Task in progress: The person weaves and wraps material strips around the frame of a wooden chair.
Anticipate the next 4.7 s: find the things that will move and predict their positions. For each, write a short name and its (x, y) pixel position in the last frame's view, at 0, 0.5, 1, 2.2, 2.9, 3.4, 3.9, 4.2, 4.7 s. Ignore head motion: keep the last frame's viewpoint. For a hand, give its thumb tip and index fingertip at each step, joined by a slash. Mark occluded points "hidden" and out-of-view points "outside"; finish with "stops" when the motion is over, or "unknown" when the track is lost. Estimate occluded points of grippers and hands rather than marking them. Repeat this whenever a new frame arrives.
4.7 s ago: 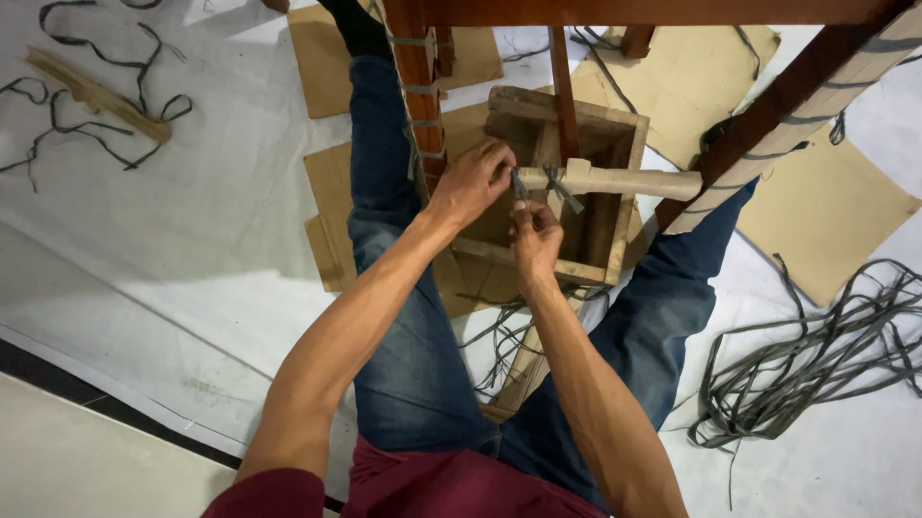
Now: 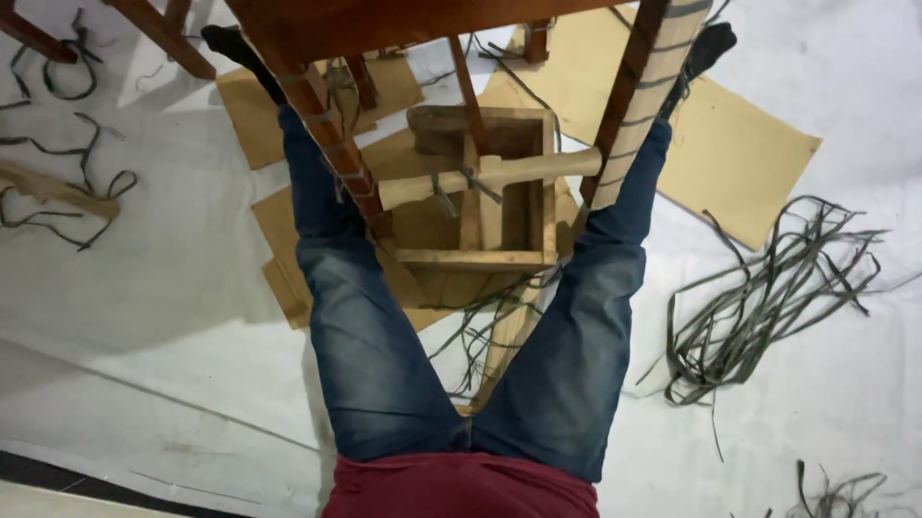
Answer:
dark grey tying strip: hidden hidden hidden (468, 317) (480, 306) (472, 299) (451, 301) (455, 284) (459, 271)
right hand: (508, 303)/(504, 301) (531, 303)/(527, 303) (546, 305)/(539, 306) (475, 316)/(481, 314) (487, 296)/(486, 291) (482, 296)/(477, 291) (484, 304)/(489, 298) (466, 294)/(463, 288) (456, 276)/(448, 283)

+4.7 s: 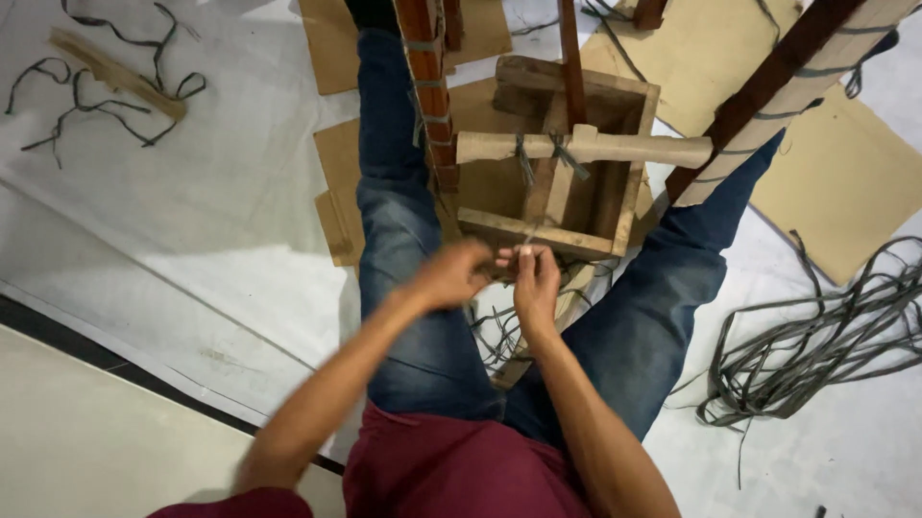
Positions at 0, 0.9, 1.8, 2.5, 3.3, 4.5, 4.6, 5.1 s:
dark grey tying strip: (527, 242) (497, 187) (476, 169) (486, 149) (487, 161) (474, 172) stops
left hand: (487, 269)/(490, 258) (481, 172)/(496, 132) (470, 167)/(471, 154) (469, 184)/(488, 158) (472, 171)/(488, 151) (462, 190)/(461, 183) (462, 184)/(463, 181) (471, 185)/(472, 186)
right hand: (524, 247)/(513, 252) (486, 174)/(482, 164) (492, 167)/(489, 170) (503, 105)/(499, 112) (482, 187)/(471, 179) (481, 208)/(482, 208) (480, 212)/(481, 212) (478, 215)/(478, 220)

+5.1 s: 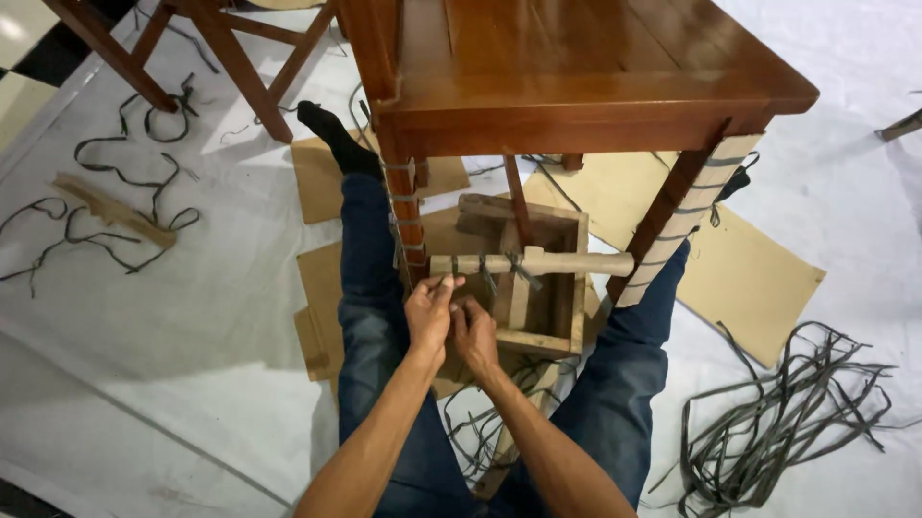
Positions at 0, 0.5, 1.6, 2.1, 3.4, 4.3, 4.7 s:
left hand: (449, 279)/(450, 280) (445, 289)/(446, 287) (444, 281)/(455, 281) (452, 300)/(453, 299) (447, 295)/(439, 285) (455, 289)/(461, 282) (452, 281)/(463, 281)
right hand: (456, 304)/(456, 308) (450, 312)/(449, 310) (464, 268)/(459, 263) (457, 266)/(459, 260) (453, 289)/(452, 282) (463, 280)/(460, 275) (481, 286)/(465, 271)

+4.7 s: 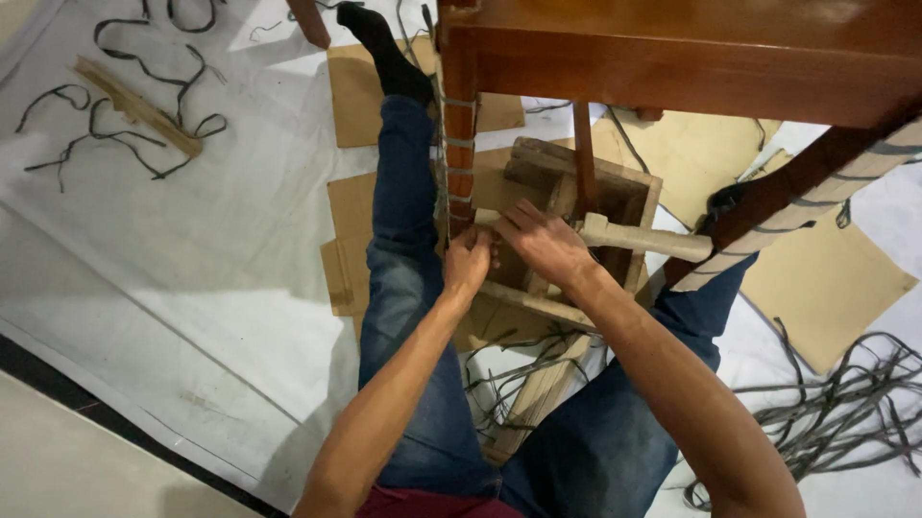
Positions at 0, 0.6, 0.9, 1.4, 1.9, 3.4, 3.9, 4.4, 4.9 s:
dark grey tying strip: (493, 230) (501, 222) (504, 222) (497, 217) stops
left hand: (485, 233)/(497, 234) (483, 231)/(484, 234) (475, 245)/(478, 252) (488, 243)/(488, 250) (495, 213)/(493, 204) (493, 215)/(495, 210) (491, 217)/(498, 208) (490, 220)/(496, 212) (491, 220)/(492, 214)
right hand: (519, 244)/(503, 224) (515, 221)/(509, 212) (517, 196)/(520, 190) (502, 243)/(499, 223) (507, 235)/(506, 224) (506, 219)/(506, 212) (509, 219)/(500, 217) stops

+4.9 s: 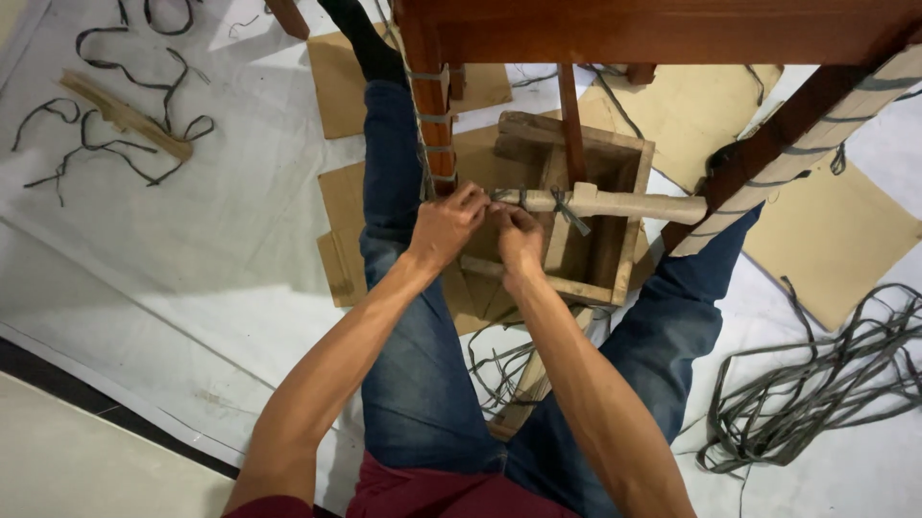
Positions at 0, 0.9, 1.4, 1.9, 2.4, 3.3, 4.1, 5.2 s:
dark grey tying strip: hidden hidden hidden (502, 303) (517, 308) (537, 309) (515, 315) (589, 183)
left hand: (482, 208)/(483, 202) (482, 209)/(480, 191) (472, 215)/(472, 200) (485, 301)/(484, 294) (502, 333)/(502, 321) (527, 317)/(515, 331) (521, 322)/(518, 320) (592, 184)/(575, 177)
right hand: (497, 210)/(492, 207) (497, 217)/(494, 216) (517, 237)/(521, 238) (512, 313)/(519, 309) (538, 308)/(547, 314) (564, 302)/(560, 295) (523, 313)/(522, 321) (584, 210)/(581, 210)

